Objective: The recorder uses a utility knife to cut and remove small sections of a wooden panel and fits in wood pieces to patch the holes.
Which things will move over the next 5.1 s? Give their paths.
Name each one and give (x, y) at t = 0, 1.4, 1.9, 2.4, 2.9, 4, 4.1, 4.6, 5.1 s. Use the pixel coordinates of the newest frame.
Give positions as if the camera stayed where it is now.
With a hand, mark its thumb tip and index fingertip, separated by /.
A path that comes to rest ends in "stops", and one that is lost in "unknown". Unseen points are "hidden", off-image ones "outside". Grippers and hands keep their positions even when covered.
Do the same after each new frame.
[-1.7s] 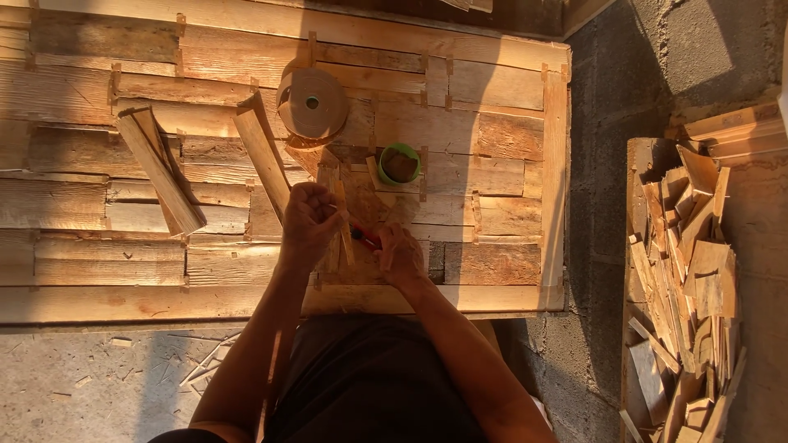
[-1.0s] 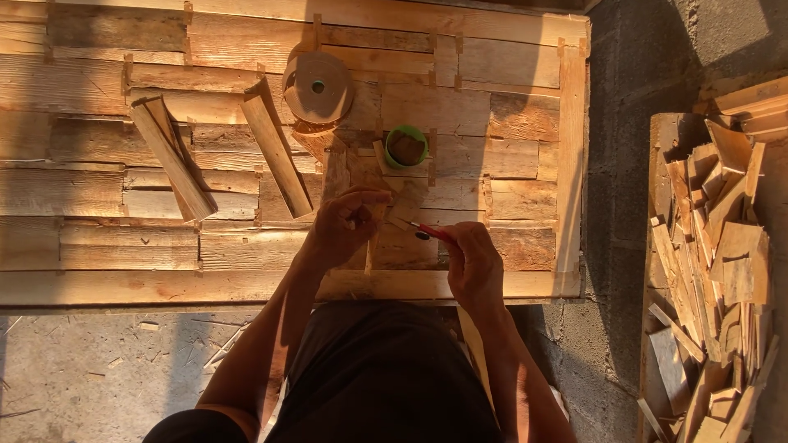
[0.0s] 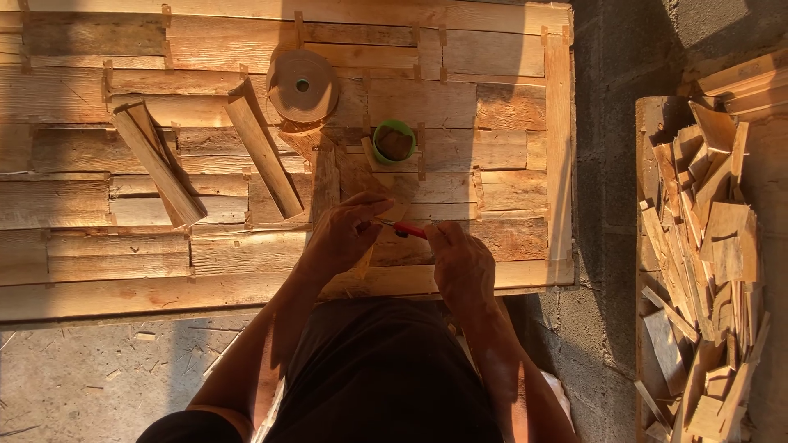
strip of brown paper tape: (369, 244) (400, 267) (513, 223) (533, 197) hidden hidden hidden hidden hidden
left hand: (380, 227)/(391, 201) (409, 253)/(416, 194) (504, 236)/(533, 182) (532, 214)/(530, 160) (533, 199)/(531, 191) (522, 205)/(537, 182) (526, 204)/(538, 181) (526, 203)/(537, 176) (534, 202)/(553, 159)
right hand: (436, 241)/(428, 227) (431, 240)/(429, 237) (514, 226)/(513, 219) (550, 192)/(544, 194) (555, 167)/(551, 167) (540, 151)/(543, 148) (538, 153)/(543, 151) (536, 156)/(549, 154) (546, 165)/(553, 156)

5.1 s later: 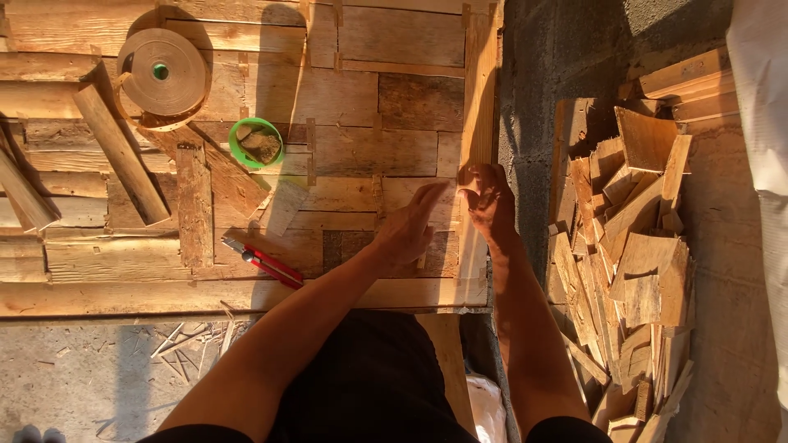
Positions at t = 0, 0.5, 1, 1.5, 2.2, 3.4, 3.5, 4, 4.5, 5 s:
red utility knife: (265, 262) (265, 262) (265, 262) (265, 262) (261, 271) (305, 275) (307, 274) (323, 269) (364, 264) (392, 260)
strip of brown paper tape: hidden (396, 247) (333, 249) (292, 248) (237, 247) (272, 260) (274, 260) (282, 262) (333, 251) (380, 240)
left hand: (428, 228)/(444, 182) (389, 253)/(383, 188) (332, 254)/(332, 251) (278, 262)/(283, 256) (241, 243)/(229, 233) (276, 273)/(283, 250) (275, 269)/(282, 249) (278, 265)/(285, 243) (315, 272)/(304, 202) (367, 261)/(372, 197)
right hand: (460, 179)/(468, 169) (399, 241)/(396, 244) (337, 250)/(343, 245) (289, 249)/(288, 221) (271, 278)/(267, 240) (318, 286)/(319, 281) (320, 288)/(321, 283) (344, 286)/(339, 279) (368, 280)/(374, 263) (396, 234)/(392, 224)

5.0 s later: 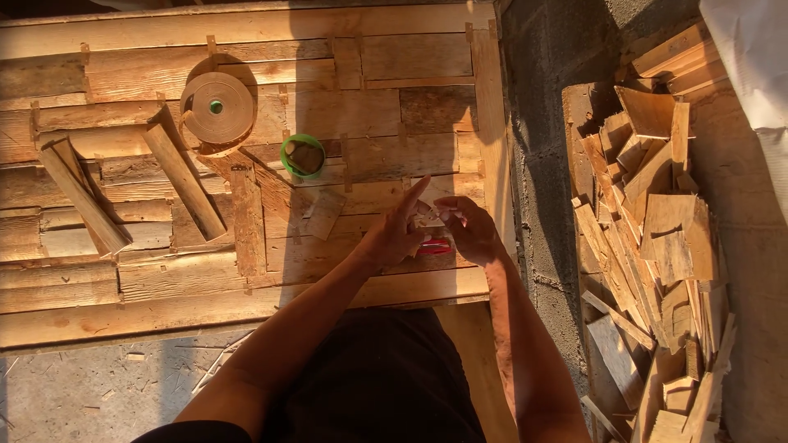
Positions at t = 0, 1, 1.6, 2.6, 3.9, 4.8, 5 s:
red utility knife: (432, 247) (432, 247) (432, 247) (432, 247) (432, 247) (432, 247) (410, 243)
strip of brown paper tape: (431, 218) hidden hidden hidden (418, 213) (356, 234) (334, 233)
left hand: (423, 236)/(425, 175) (452, 183)/(460, 165) (455, 175)/(469, 147) (451, 176)/(468, 141) (417, 220)/(398, 164) (352, 241)/(355, 231) (341, 235)/(345, 221)
right hand: (442, 213)/(437, 206) (487, 125)/(485, 130) (475, 119)/(475, 120) (462, 120)/(481, 96) (424, 209)/(426, 206) (414, 238)/(408, 231) (418, 248)/(414, 233)

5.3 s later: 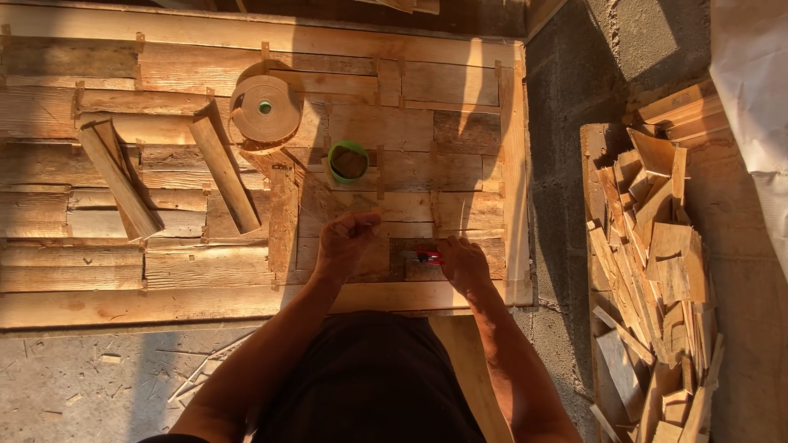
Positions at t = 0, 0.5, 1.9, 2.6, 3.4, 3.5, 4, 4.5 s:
red utility knife: (428, 257) (438, 242) (404, 240) (419, 258) (442, 256) stops
strip of brown paper tape: (369, 226) (376, 226) (381, 235) (374, 235) (463, 222) (469, 216) (489, 193) hidden
left hand: (377, 231)/(379, 219) (376, 232)/(382, 216) (383, 240)/(389, 226) (380, 242)/(380, 212) (471, 239)/(466, 185) (477, 236)/(476, 179) (487, 210)/(487, 154) (456, 209)/(444, 177)
right hand: (439, 257)/(440, 246) (451, 257)/(443, 237) (439, 253)/(420, 236) (439, 270)/(428, 252) (472, 219)/(461, 218) (479, 215)/(467, 213) (491, 190)/(489, 192) (513, 119)/(515, 120)

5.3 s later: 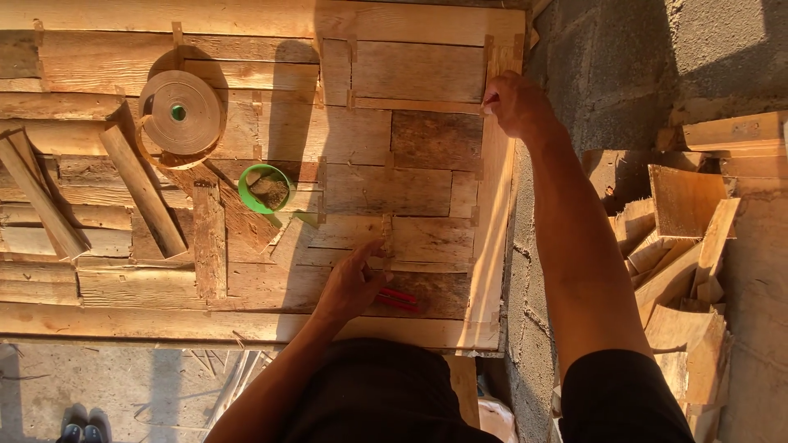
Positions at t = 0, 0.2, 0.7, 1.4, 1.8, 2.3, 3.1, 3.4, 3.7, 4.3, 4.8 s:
strip of brown paper tape: hidden hidden hidden hidden hidden hidden (368, 289) (380, 259) (461, 217) (460, 181) (460, 177)
left hand: (390, 278)/(382, 241) (388, 278)/(382, 241) (386, 277)/(380, 237) (379, 279)/(372, 240) (373, 278)/(368, 241) (344, 279)/(313, 224) (364, 290)/(346, 229) (379, 254)/(365, 204) (409, 260)/(413, 230) (440, 244)/(449, 204) (444, 228)/(458, 194)
right hand: (485, 110)/(491, 107) (483, 113)/(492, 109) (481, 112)/(503, 84) (485, 111)/(511, 99) (478, 123)/(502, 98) (464, 187)/(466, 170) (372, 289)/(376, 285) (384, 283)/(387, 281) (464, 216)/(462, 216) (466, 174)/(466, 173) (465, 171)/(465, 173)

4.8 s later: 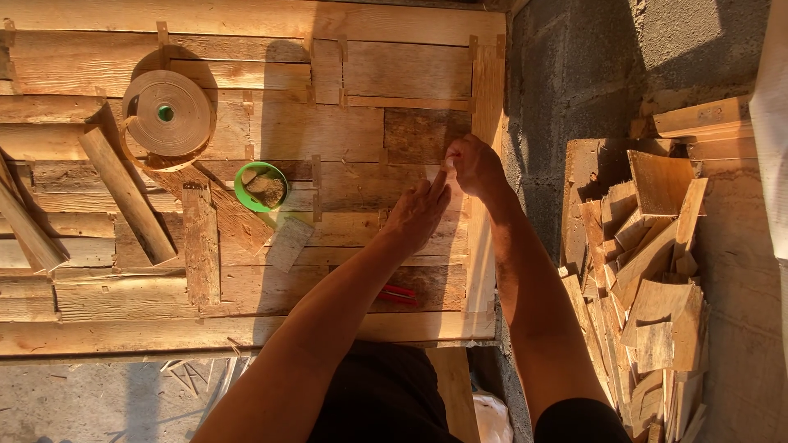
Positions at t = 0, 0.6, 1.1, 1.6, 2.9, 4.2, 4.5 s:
red utility knife: (396, 294) (396, 294) (396, 294) (396, 294) (362, 295) (390, 226) (407, 226)
roll of brown paper tape: (165, 113) (165, 113) (165, 113) (165, 113) (165, 113) (129, 108) (106, 123)
left hand: (434, 216)/(446, 182) (436, 218)/(446, 174) (435, 225)/(444, 175) (417, 233)/(425, 192) (129, 176)/(136, 161) (114, 206)/(105, 188) (61, 233)/(38, 230)
right hand: (450, 161)/(450, 162) (442, 160)/(450, 155) (441, 155)/(464, 140) (448, 167)/(464, 146) (363, 308)/(365, 284) (363, 232)/(382, 225) (378, 227)/(398, 240)

